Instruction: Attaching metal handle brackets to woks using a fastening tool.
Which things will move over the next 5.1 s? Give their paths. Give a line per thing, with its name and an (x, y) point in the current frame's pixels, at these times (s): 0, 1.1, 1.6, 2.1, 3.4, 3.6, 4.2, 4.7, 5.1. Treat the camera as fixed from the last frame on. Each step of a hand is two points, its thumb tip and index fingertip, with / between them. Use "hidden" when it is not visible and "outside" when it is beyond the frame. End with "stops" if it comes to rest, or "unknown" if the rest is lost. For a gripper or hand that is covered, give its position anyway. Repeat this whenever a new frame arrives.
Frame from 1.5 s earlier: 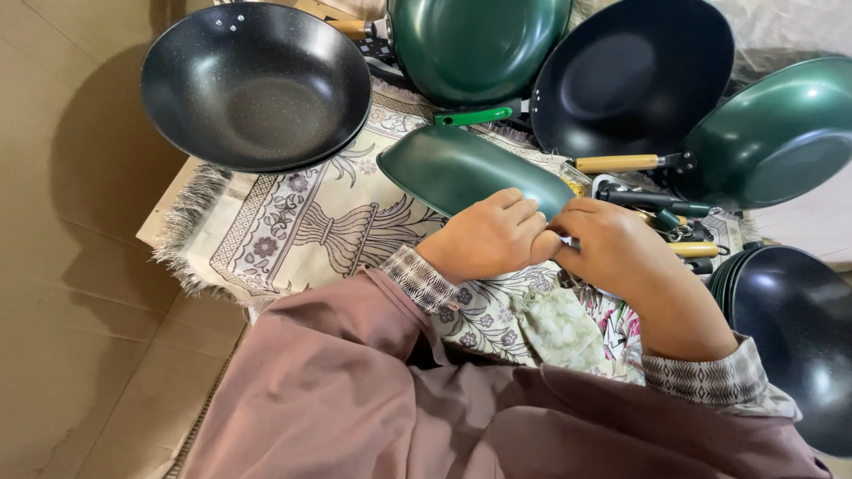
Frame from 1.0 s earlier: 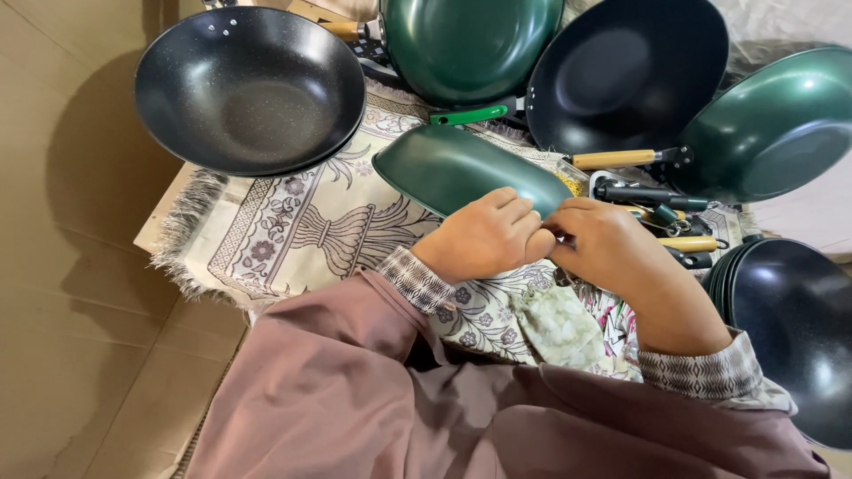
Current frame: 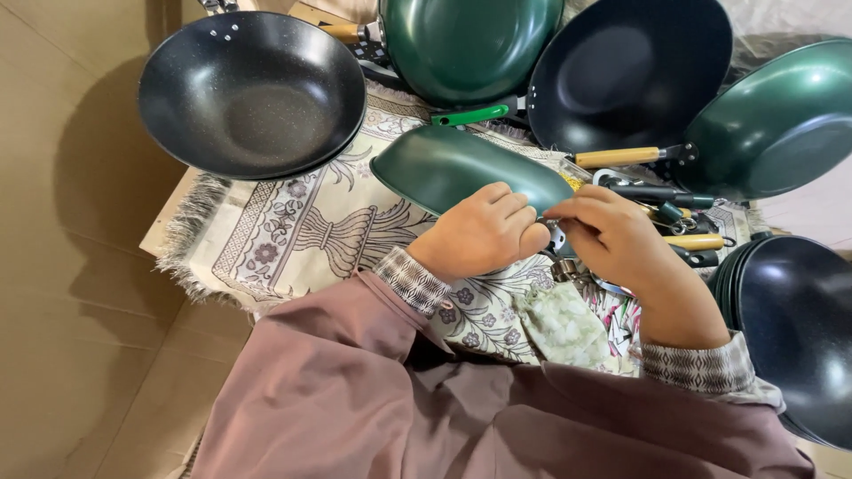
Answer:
green wok: (462, 173) (498, 174) (506, 178) (509, 183) (513, 192) (516, 194) (531, 220) stops
metal handle bracket: (559, 247) (558, 255) (557, 261) (555, 273) (561, 288) (564, 288) (557, 300) stops
left hand: (536, 227)/(526, 235) (553, 237)/(539, 239) (555, 243)/(538, 243) (554, 254)/(545, 255) (540, 252)/(547, 260) (547, 250)/(557, 257) (536, 280)/(566, 280) (516, 281)/(564, 281) (519, 277)/(562, 280)
right hand: (563, 220)/(549, 215) (564, 241)/(543, 233) (557, 245)/(545, 241) (541, 258)/(537, 253) (536, 263)/(536, 255) (539, 267)/(543, 258) (692, 353)/(689, 341) (683, 370)/(660, 353) (681, 368)/(661, 364)

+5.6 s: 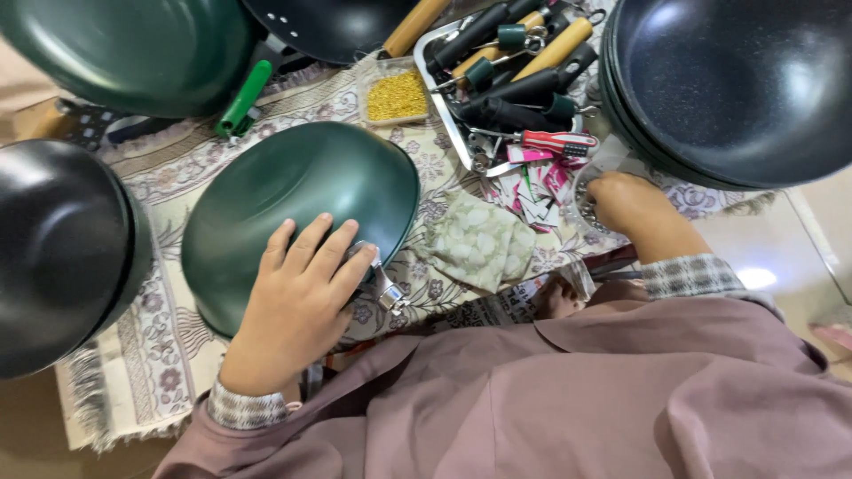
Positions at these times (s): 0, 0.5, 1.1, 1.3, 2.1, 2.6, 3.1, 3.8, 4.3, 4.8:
green wok: (300, 217) (285, 219) (269, 226) (271, 227) (283, 219) (282, 222) (281, 223) (277, 238) (276, 240) (282, 244)
metal handle bracket: (381, 277) (370, 279) (358, 278) (361, 277) (373, 278) (376, 282) (370, 279) (363, 292) (357, 297) (356, 298)
left hand: (333, 287)/(369, 253) (327, 293)/(356, 253) (321, 292)/(338, 256) (326, 298)/(340, 257) (325, 294)/(339, 263) (327, 294)/(343, 269) (328, 301)/(342, 263) (328, 311)/(341, 276) (320, 315)/(334, 283) (329, 341)/(324, 304)
right hand: (607, 203)/(592, 202) (598, 209)/(594, 207) (530, 217)/(522, 208) (444, 244)/(437, 233) (369, 257)/(378, 237) (369, 264)/(375, 244) (359, 261)/(364, 239) (353, 275)/(355, 249) (364, 270)/(370, 259) (366, 263)/(375, 259)

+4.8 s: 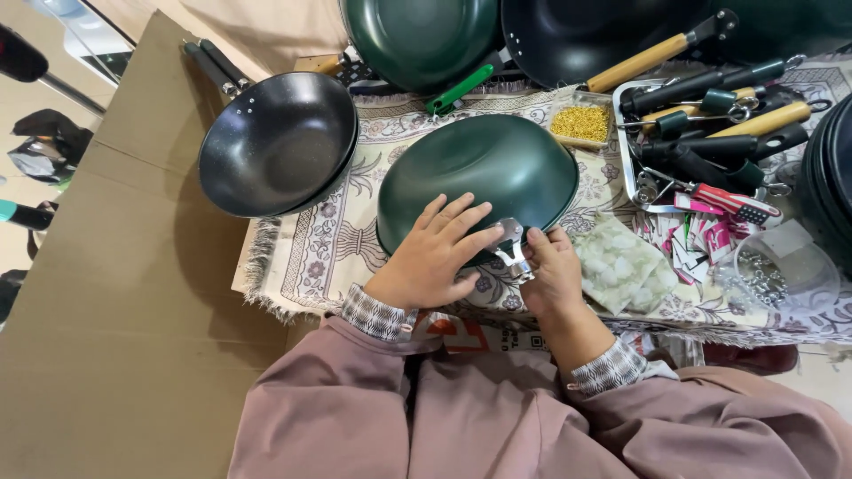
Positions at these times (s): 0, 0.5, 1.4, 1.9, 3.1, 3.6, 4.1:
green wok: (477, 184) (480, 187) (485, 194) (483, 182) (495, 163) (506, 161) (486, 166)
metal handle bracket: (511, 249) (517, 242) (538, 250) (521, 222) (505, 210) (516, 205) (497, 211)
left hand: (476, 272)/(500, 233) (520, 278)/(516, 272) (540, 254)/(534, 239) (519, 218)/(525, 218) (494, 213)/(513, 201) (506, 206)/(526, 195) (492, 213)/(504, 194)
right hand: (526, 228)/(533, 229) (540, 222)/(543, 223) (556, 227)/(558, 226) (646, 257)/(643, 244) (777, 274)/(752, 269) (773, 279)/(746, 275) (763, 280)/(746, 275)

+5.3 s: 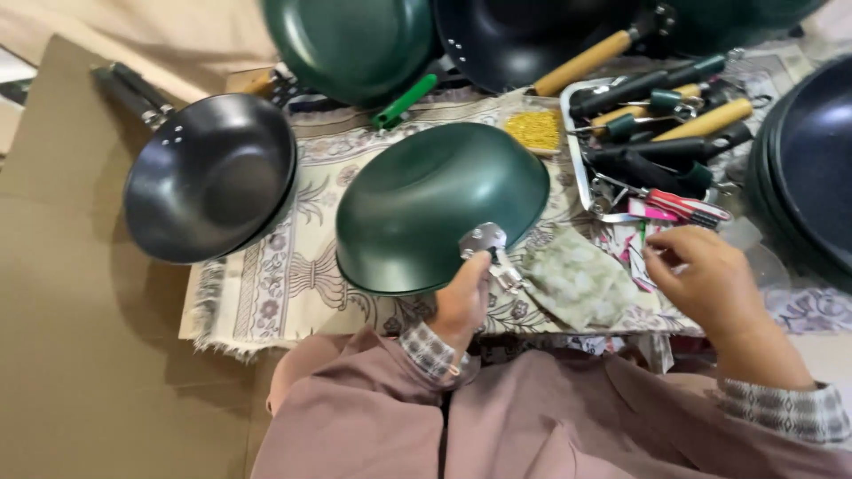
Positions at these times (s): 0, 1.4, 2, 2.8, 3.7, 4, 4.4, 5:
green wok: (441, 205) (419, 216) (417, 217) (428, 212) (424, 217) stops
metal handle bracket: (490, 253) (488, 269) stops
small silver nut: hidden (494, 248) (496, 251) (513, 240) (528, 240) (504, 245) (492, 254) (491, 255)
left hand: (488, 252)/(503, 251) (478, 256)/(471, 228) (480, 258)/(475, 233) (488, 269)/(485, 256) (490, 264)/(474, 235) stops
right hand: (651, 252)/(651, 243) (500, 250)/(499, 249) (494, 254)/(502, 246) (544, 239)/(535, 230) (528, 237)/(531, 233) (509, 240)/(508, 240) (502, 249)/(501, 255) (502, 250)/(498, 255)

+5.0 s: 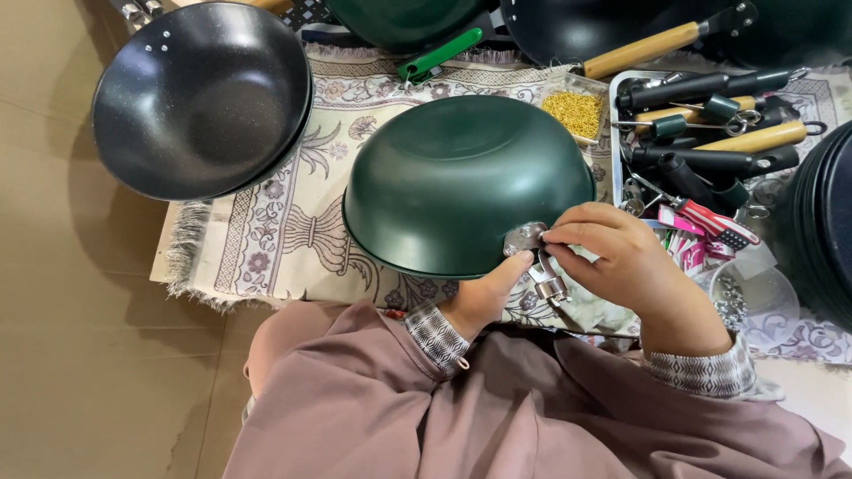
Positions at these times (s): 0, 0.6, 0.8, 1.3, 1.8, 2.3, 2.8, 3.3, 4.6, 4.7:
right hand: (554, 236)/(550, 240) (552, 231)/(546, 236) (548, 235)/(542, 238) (548, 239)/(543, 242) (545, 239)/(546, 237) (557, 235)/(552, 229) (547, 241)/(547, 232) (547, 238)/(546, 235) (539, 257)/(521, 238) (532, 244)/(526, 228)

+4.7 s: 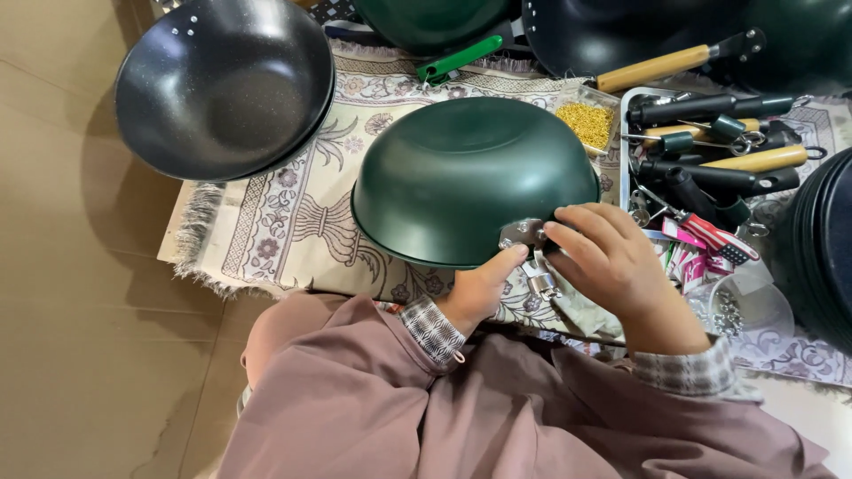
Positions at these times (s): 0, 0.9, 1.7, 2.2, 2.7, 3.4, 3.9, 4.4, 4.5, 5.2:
green wok: (474, 181) (469, 172) (460, 170) (450, 159) (453, 159) (461, 154) (474, 155) (476, 159) (477, 159) (482, 168)
metal handle bracket: (530, 251) (509, 236) (505, 233) (503, 228) (509, 234) (519, 234) (536, 241) (538, 246) (540, 248) (543, 260)
left hand: (526, 245)/(521, 219) (476, 264)/(479, 254) (508, 228)/(502, 208) (499, 223)/(503, 197) (508, 218)/(513, 201) (518, 213)/(519, 200) (536, 220)/(536, 210) (539, 224)/(539, 215) (540, 225)/(543, 214) (549, 232)/(554, 227)
right hand: (544, 244)/(540, 227) (531, 230)/(526, 229) (516, 225)/(515, 215) (510, 230)/(515, 213) (527, 210)/(518, 212) (537, 212)/(532, 206) (546, 218)/(541, 218) (543, 224)/(536, 223) (545, 224)/(539, 223) (551, 238)/(550, 229)

